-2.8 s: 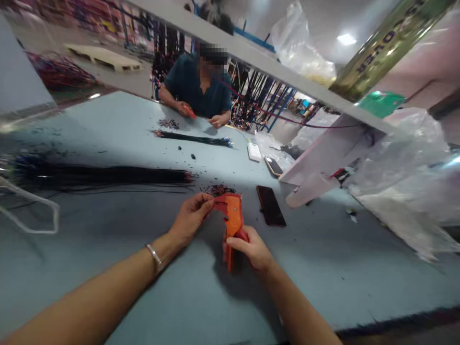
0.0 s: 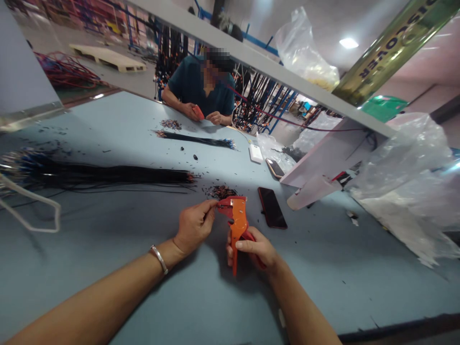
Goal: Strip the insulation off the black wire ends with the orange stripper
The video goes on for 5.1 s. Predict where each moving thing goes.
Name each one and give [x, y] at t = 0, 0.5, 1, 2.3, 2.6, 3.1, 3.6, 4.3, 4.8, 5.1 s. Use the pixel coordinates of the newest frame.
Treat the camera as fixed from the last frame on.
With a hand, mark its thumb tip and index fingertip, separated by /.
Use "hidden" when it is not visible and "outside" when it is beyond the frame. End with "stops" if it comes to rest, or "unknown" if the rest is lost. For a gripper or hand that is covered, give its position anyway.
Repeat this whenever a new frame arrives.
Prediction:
orange wire stripper: [239, 226] [239, 225] [237, 224] [244, 219] [243, 218] [242, 217] [235, 221] [230, 223] [227, 216] [227, 214]
thin black wire: [214, 205] [214, 204] [213, 204] [207, 201] [206, 200] [211, 203] [214, 207] hidden hidden hidden
left hand: [214, 208]/[219, 205] [213, 208]/[220, 205] [211, 207]/[219, 205] [209, 203]/[213, 203] [210, 201]/[212, 203] [214, 204]/[217, 207] [220, 210]/[221, 214] [227, 222]/[230, 220] [227, 217]/[220, 225] [226, 213]/[218, 223]
right hand: [236, 245]/[230, 243] [234, 242]/[232, 243] [230, 239]/[231, 244] [236, 230]/[236, 237] [237, 231]/[232, 230] [235, 233]/[230, 229] [238, 234]/[235, 220] [238, 231]/[236, 215] [236, 226]/[236, 219] [235, 223]/[235, 219]

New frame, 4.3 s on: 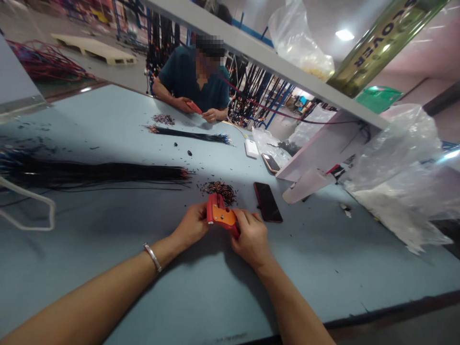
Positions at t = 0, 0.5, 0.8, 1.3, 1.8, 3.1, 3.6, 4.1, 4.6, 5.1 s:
orange wire stripper: [225, 218] [223, 212] [222, 210] [246, 206] [252, 205] [235, 213] [236, 213] [235, 213] [237, 213] [244, 211]
thin black wire: hidden hidden hidden [205, 199] [205, 198] [212, 210] [213, 215] [214, 215] [217, 212] [219, 208]
left hand: [221, 218]/[224, 216] [221, 213]/[215, 221] [221, 209]/[213, 220] [211, 199]/[213, 203] [210, 198]/[214, 201] [213, 211]/[220, 206] [212, 215]/[220, 209] [215, 213]/[222, 211] [220, 211]/[224, 209] [220, 209]/[221, 215]
right hand: [233, 226]/[231, 210] [232, 221]/[231, 215] [230, 219]/[230, 215] [237, 219]/[234, 214] [253, 219]/[241, 208] [230, 230]/[223, 219] [229, 233]/[224, 219] [226, 234]/[222, 216] [229, 229]/[225, 211] [235, 226]/[232, 211]

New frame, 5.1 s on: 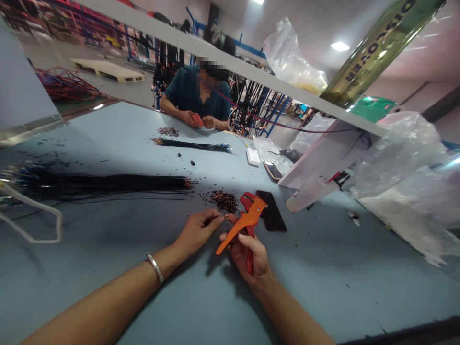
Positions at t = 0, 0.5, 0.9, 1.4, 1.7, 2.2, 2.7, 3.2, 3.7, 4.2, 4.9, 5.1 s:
orange wire stripper: [247, 220] [246, 219] [242, 221] [234, 226] [233, 225] [232, 226] [240, 223] [243, 218] [235, 225] [239, 226] [240, 230] [241, 230]
thin black wire: [221, 218] [221, 220] [213, 212] [210, 208] [210, 208] [210, 209] [209, 207] [207, 206] [208, 206] [210, 208] stops
left hand: [223, 219]/[224, 225] [223, 223]/[224, 227] [217, 213]/[217, 217] [213, 210]/[212, 212] [213, 210]/[213, 212] [213, 210]/[213, 215] [214, 209]/[212, 214] [211, 208]/[210, 213] [210, 207]/[210, 212] [213, 210]/[215, 213] [218, 212]/[221, 214] [218, 212]/[221, 214]
right hand: [238, 236]/[235, 220] [238, 235]/[234, 218] [235, 236]/[230, 218] [232, 248]/[220, 232] [232, 244]/[220, 231] [230, 247]/[219, 232] [240, 248]/[227, 224] [238, 243]/[233, 219] [237, 250]/[225, 237] [243, 252]/[229, 237] [247, 255]/[231, 242] [247, 254]/[233, 242]

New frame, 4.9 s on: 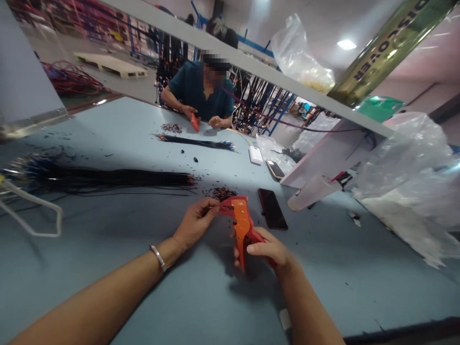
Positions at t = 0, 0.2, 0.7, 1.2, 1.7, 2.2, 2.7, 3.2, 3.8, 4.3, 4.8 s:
right hand: [249, 250]/[233, 238] [249, 249]/[235, 237] [249, 253]/[237, 240] [252, 256]/[238, 239] [253, 256]/[238, 238] [248, 250]/[237, 238] [250, 247]/[239, 237] [248, 248]/[237, 237] [248, 248]/[238, 239] [249, 245]/[241, 239] [250, 249]/[243, 244]

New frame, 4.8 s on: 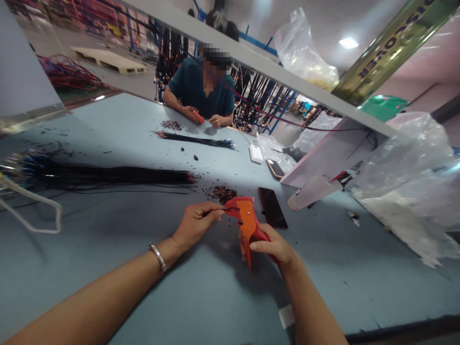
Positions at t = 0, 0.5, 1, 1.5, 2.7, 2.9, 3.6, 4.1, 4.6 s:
orange wire stripper: [248, 225] [250, 226] [249, 226] [241, 225] [236, 225] [236, 225] [239, 223] [243, 219] [241, 218]
left hand: [223, 211]/[224, 215] [224, 214]/[224, 218] [224, 215]/[224, 219] [220, 208]/[219, 213] [217, 206]/[216, 212] [216, 206]/[216, 210] [216, 206]/[217, 209] [218, 205]/[216, 211] [219, 207]/[215, 216]
right hand: [251, 248]/[243, 243] [252, 249]/[247, 244] [250, 247]/[249, 246] [237, 246]/[237, 244] [227, 244]/[231, 245] [226, 243]/[231, 247] [231, 241]/[235, 243] [237, 236]/[233, 229] [236, 237]/[231, 229]

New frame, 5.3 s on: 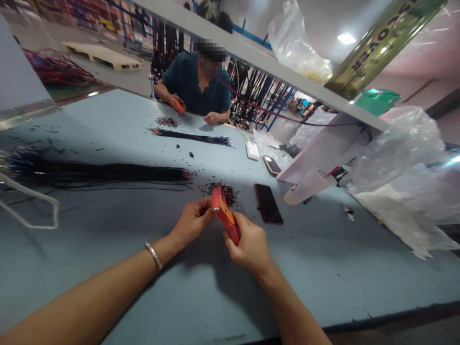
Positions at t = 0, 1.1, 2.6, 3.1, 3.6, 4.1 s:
orange wire stripper: [226, 216] [221, 208] [236, 215] [233, 218] stops
thin black wire: [209, 208] [207, 205] [208, 193] [210, 198] stops
left hand: [219, 208]/[220, 212] [220, 206]/[222, 208] [212, 197]/[212, 188] [214, 199]/[212, 199] stops
right hand: [228, 233]/[227, 216] [226, 222]/[228, 216] [237, 231]/[227, 225] [234, 236]/[225, 230] stops

